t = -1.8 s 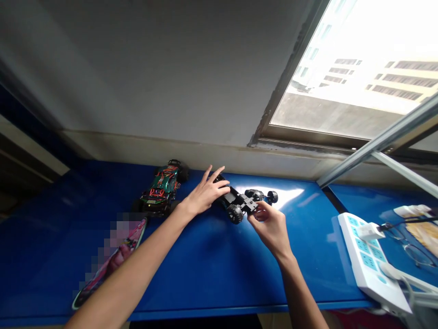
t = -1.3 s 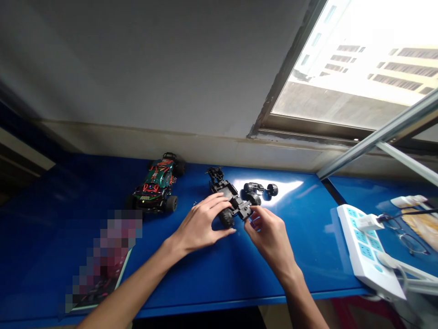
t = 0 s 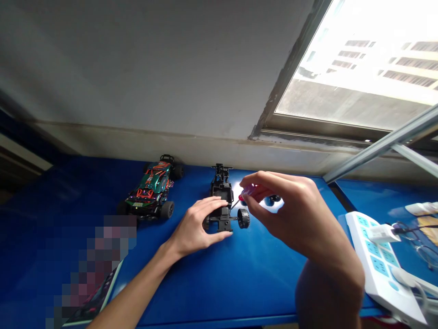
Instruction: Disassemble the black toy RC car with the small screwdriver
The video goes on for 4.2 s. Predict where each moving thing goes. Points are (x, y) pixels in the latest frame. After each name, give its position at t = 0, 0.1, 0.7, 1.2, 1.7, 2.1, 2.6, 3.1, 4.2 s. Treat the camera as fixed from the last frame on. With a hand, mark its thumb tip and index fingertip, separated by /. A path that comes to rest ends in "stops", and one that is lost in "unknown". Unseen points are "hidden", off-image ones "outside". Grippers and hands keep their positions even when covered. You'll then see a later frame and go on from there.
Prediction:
black toy RC car chassis: (222, 196) (221, 197) (222, 197) (221, 192) (217, 192) stops
small purple and red screwdriver: (245, 195) (243, 193) (238, 196) (237, 202) (238, 203) (235, 203) (234, 204) hidden (237, 201)
left hand: (229, 233)/(228, 204) (228, 234)/(227, 204) (229, 243)/(228, 204) (228, 228)/(228, 201) (228, 224)/(227, 200) (227, 222)/(227, 200) (226, 220)/(226, 198) (227, 222)/(226, 200) (228, 223)/(227, 201)
right hand: (249, 196)/(241, 192) (247, 196)/(237, 192) (243, 199)/(234, 195) (237, 204)/(229, 208) (235, 203)/(239, 214) (237, 207)/(224, 201) (226, 207)/(220, 203) (224, 195)/(238, 208) (219, 196)/(226, 193)

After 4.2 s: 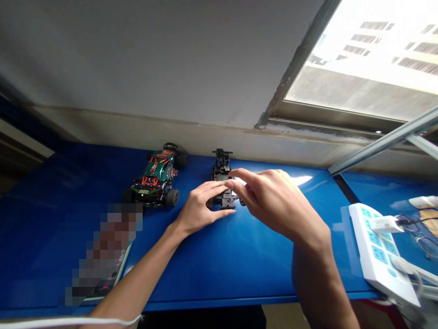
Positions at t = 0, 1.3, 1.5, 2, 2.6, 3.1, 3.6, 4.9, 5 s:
right hand: (227, 183)/(233, 182) (229, 186)/(239, 192) (230, 188)/(220, 172) (234, 189)/(221, 173) (233, 186)/(238, 189) (232, 185)/(247, 200) (231, 185)/(240, 193) (231, 188)/(233, 194) (229, 190)/(230, 190)

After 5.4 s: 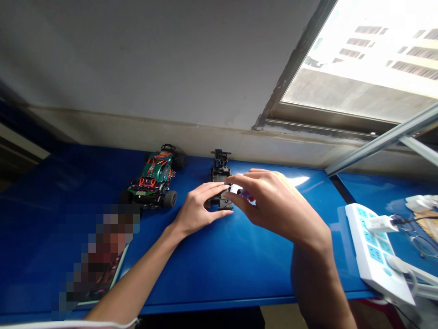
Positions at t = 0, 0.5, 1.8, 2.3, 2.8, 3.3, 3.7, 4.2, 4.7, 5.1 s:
black toy RC car chassis: (220, 178) (220, 178) (222, 182) (222, 184) (222, 184) (222, 184) (222, 184) (222, 181) (222, 182) (222, 187)
small purple and red screwdriver: (246, 194) (242, 193) (252, 184) (247, 180) (246, 182) (247, 182) (256, 179) (248, 176) (243, 178) (240, 180)
left hand: (231, 211)/(230, 188) (230, 210)/(229, 188) (233, 214)/(234, 191) (220, 198)/(224, 196) (202, 197)/(207, 198) (196, 196)/(207, 184) (208, 197)/(214, 190) (213, 209)/(220, 181) (224, 217)/(226, 190) (233, 225)/(228, 195)
right hand: (227, 191)/(229, 190) (222, 195)/(235, 202) (249, 186)/(230, 170) (247, 181)/(228, 166) (244, 184)/(223, 170) (246, 184)/(223, 169) (253, 181)/(233, 162) (243, 178)/(223, 159) (237, 180)/(219, 164) (236, 181)/(218, 167)

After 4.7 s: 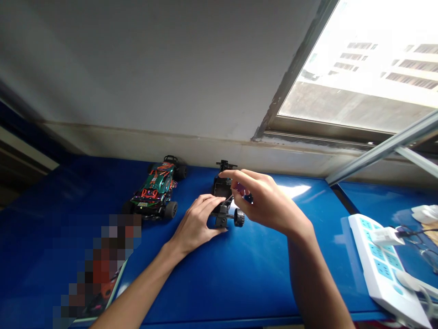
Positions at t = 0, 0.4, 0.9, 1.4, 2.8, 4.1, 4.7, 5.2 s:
left hand: (225, 228)/(227, 200) (233, 237)/(228, 206) stops
right hand: (237, 192)/(219, 176) (235, 193)/(218, 179) (225, 181)/(226, 183) (228, 180)/(221, 165) (227, 188)/(217, 175) (228, 188)/(216, 172) (231, 192)/(209, 166) (227, 189)/(213, 167)

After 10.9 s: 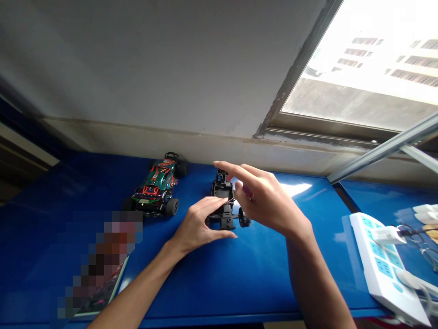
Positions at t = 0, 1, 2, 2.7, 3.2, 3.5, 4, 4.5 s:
small purple and red screwdriver: (246, 192) (245, 190) (269, 195) (241, 225) stops
left hand: (234, 237)/(230, 200) (200, 205)/(204, 206) (198, 201)/(207, 196) (226, 229)/(227, 202) (223, 231)/(219, 195) (194, 217)/(202, 190) (192, 211)/(206, 189) (190, 212)/(204, 190)
right hand: (240, 186)/(214, 163) (242, 186)/(216, 162) (270, 189)/(267, 169) (251, 204)/(245, 195) (228, 208)/(226, 200) (232, 204)/(229, 198) stops

